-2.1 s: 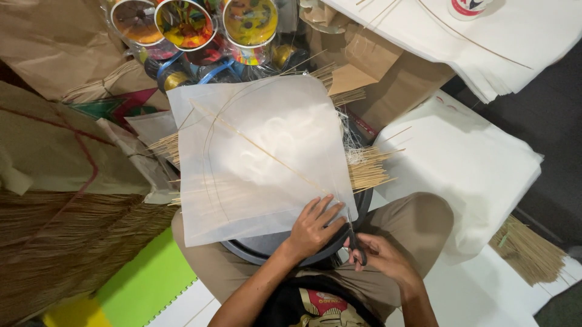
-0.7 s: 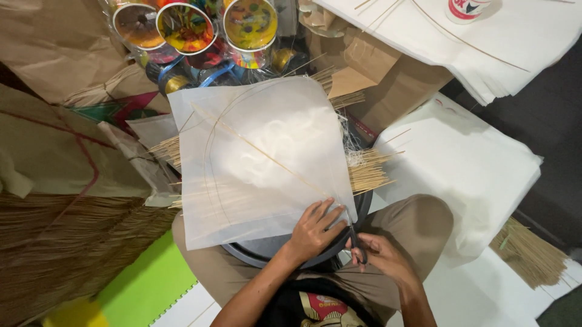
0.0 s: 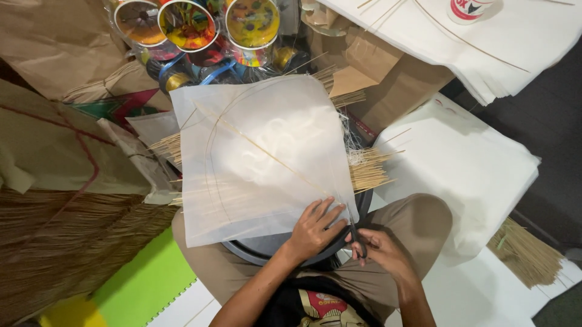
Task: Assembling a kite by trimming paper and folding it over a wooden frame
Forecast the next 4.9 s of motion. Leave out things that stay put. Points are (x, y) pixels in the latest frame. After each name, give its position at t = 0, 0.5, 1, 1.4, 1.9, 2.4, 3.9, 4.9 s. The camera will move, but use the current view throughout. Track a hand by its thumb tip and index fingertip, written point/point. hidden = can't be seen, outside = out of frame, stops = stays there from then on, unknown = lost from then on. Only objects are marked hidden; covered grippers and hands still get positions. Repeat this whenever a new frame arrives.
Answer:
black-handled scissors: (356, 236) (355, 234) (356, 232) (357, 230) (357, 230) (356, 229) (358, 226) (357, 223)
right hand: (353, 245)/(347, 243) (351, 246)/(346, 240) (353, 244)/(347, 238) (356, 244)/(349, 235) (353, 242)/(349, 240) (354, 241)/(352, 241) (355, 236)/(351, 234) (352, 233)/(350, 233)

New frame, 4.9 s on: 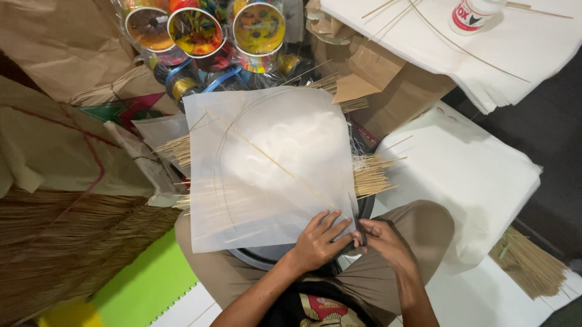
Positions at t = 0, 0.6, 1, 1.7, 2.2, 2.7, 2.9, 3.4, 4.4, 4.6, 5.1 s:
black-handled scissors: (359, 227) (360, 225) (360, 223) (363, 225) (364, 225) (364, 225) (364, 225) (365, 224) (369, 223) (368, 222) (369, 219)
left hand: (347, 238)/(351, 232) (347, 241)/(353, 234) (348, 242)/(352, 236) (369, 194)/(372, 194) (362, 200)/(362, 196) (360, 202)/(360, 198) (360, 203)/(362, 199) (361, 202)/(362, 199) (367, 199)/(367, 198) stops
right hand: (354, 237)/(351, 237) (356, 235)/(355, 237) (355, 231)/(353, 234) (359, 232)/(355, 231) (358, 234)/(356, 234) (357, 233)/(354, 232) (358, 234)/(356, 234) (359, 232)/(356, 232) (365, 231)/(360, 227) (366, 231)/(361, 226) (366, 226)/(359, 223)

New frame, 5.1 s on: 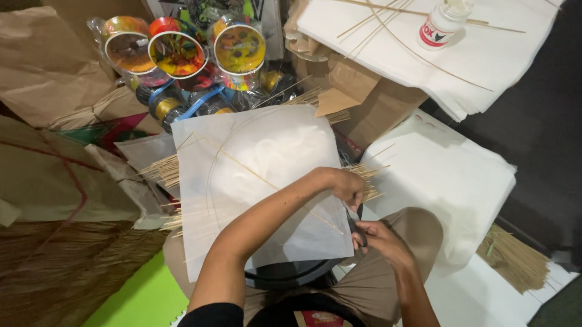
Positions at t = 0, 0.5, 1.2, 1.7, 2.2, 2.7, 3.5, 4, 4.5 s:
black-handled scissors: (356, 229) (357, 226) (357, 224) (356, 222) (356, 220) stops
left hand: (352, 210)/(353, 208) (355, 210)/(355, 208) (358, 209)/(357, 208) (359, 207)/(358, 206) (360, 205)/(360, 205) (367, 203)/(369, 192) (351, 199)/(353, 195) stops
right hand: (353, 236)/(347, 234) (352, 233)/(349, 234) (352, 230)/(349, 231) (350, 228)/(350, 229) (350, 226)/(349, 227) (349, 226)/(346, 226) (349, 227)/(347, 225) (349, 225)/(349, 227) (352, 223)/(350, 223)

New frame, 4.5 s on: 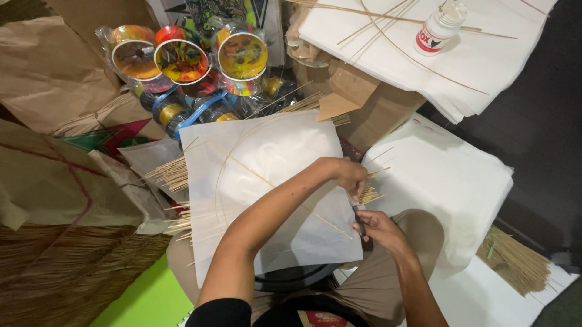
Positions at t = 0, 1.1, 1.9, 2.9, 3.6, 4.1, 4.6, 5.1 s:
black-handled scissors: (358, 220) (357, 215) (355, 211) (354, 208) stops
left hand: (354, 201)/(354, 198) (358, 202)/(358, 199) (359, 200)/(360, 201) (339, 111)/(335, 103) (301, 118)/(300, 111) (303, 114)/(300, 103) (317, 113)/(315, 107) (317, 113)/(316, 107)
right hand: (353, 226)/(351, 226) (352, 221)/(347, 219) (352, 218)/(350, 217) (352, 217)/(350, 217) (351, 219)/(348, 217) (353, 220)/(349, 215) (353, 220)/(349, 215) (352, 216)/(348, 208)

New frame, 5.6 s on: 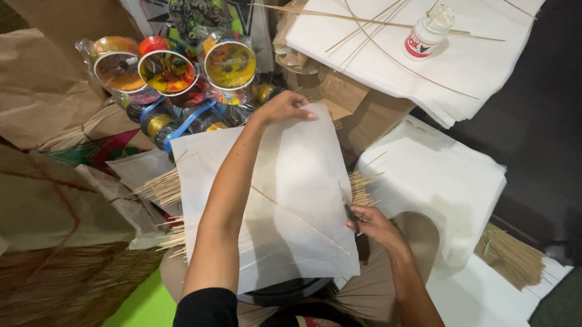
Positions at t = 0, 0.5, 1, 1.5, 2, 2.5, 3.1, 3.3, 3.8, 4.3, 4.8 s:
black-handled scissors: (348, 210) (350, 209) (349, 207) (348, 206) (348, 205) (347, 202) (346, 199) (345, 198) (344, 197) (343, 195) (343, 192)
right hand: (341, 223)/(340, 219) (342, 221)/(344, 219) (344, 220)/(342, 214) (342, 218)/(343, 216) (342, 216)/(342, 215) (342, 215)/(340, 210) (339, 213)/(339, 208) (339, 211)/(337, 204) (337, 210)/(335, 199) (338, 206)/(335, 199) (336, 204)/(333, 196)

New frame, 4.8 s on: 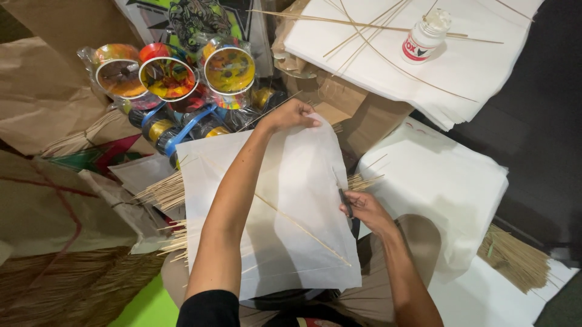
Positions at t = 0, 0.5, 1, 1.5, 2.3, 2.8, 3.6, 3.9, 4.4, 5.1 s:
black-handled scissors: (343, 195) (342, 194) (340, 191) (338, 188) (338, 186) (338, 184) (337, 181) stops
right hand: (336, 208)/(334, 200) (336, 204)/(333, 197) (336, 202)/(333, 197) (334, 200)/(332, 194) (333, 198)/(331, 189) (333, 195)/(330, 188) (332, 192)/(330, 185) (331, 192)/(331, 185) (332, 188)/(330, 182) (330, 186)/(330, 182)

